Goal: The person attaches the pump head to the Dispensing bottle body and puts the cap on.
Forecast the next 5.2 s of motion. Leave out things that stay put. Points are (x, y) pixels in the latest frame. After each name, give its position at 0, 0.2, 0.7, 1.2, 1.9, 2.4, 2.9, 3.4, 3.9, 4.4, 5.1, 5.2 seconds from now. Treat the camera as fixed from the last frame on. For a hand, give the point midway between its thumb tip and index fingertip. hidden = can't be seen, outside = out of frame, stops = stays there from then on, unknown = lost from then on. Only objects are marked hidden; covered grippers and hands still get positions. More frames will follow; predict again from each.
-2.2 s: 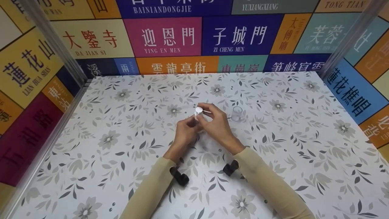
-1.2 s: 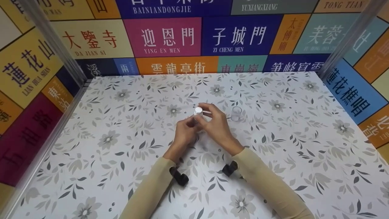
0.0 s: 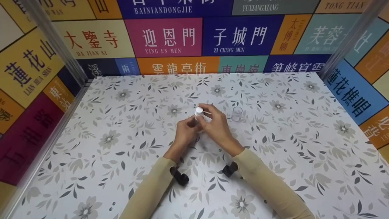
right hand: (202, 108) (202, 107) (202, 108) (202, 109) (202, 109) (201, 110) (201, 110) (201, 110) (201, 110) (201, 110) (223, 105) (227, 105)

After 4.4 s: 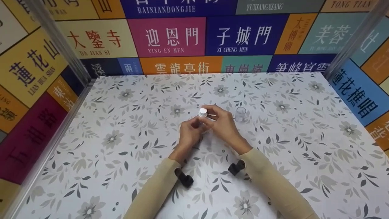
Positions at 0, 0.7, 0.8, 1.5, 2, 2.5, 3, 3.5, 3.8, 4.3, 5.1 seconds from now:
right hand: (205, 110) (227, 105) (231, 105) (244, 106) (245, 107) (243, 110) (243, 110) (242, 110) (242, 111) (242, 112) (244, 106)

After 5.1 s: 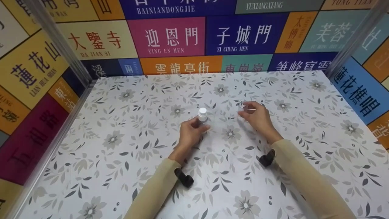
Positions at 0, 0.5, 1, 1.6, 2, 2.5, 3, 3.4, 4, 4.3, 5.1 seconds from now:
clear plastic cap: (243, 109) (240, 107) (241, 106) (239, 104) (241, 101) (238, 99) (231, 99) (230, 99) (225, 99) (222, 100) (213, 101)
right hand: (245, 106) (241, 105) (243, 103) (241, 103) (243, 98) (243, 97) (236, 98) (234, 97) (231, 97) (228, 97) (222, 97)

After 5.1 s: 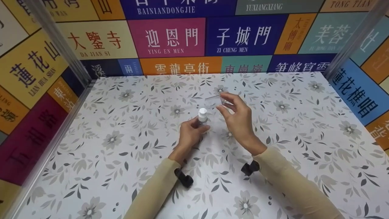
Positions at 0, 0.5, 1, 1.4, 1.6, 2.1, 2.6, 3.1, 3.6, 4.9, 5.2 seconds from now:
clear plastic cap: (213, 102) (208, 103) (205, 104) (203, 105) (203, 106) (202, 107) (202, 110) (201, 110) (201, 113) stops
right hand: (222, 98) (215, 98) (210, 98) (206, 99) (206, 100) (205, 101) (205, 104) (204, 105) (204, 107) stops

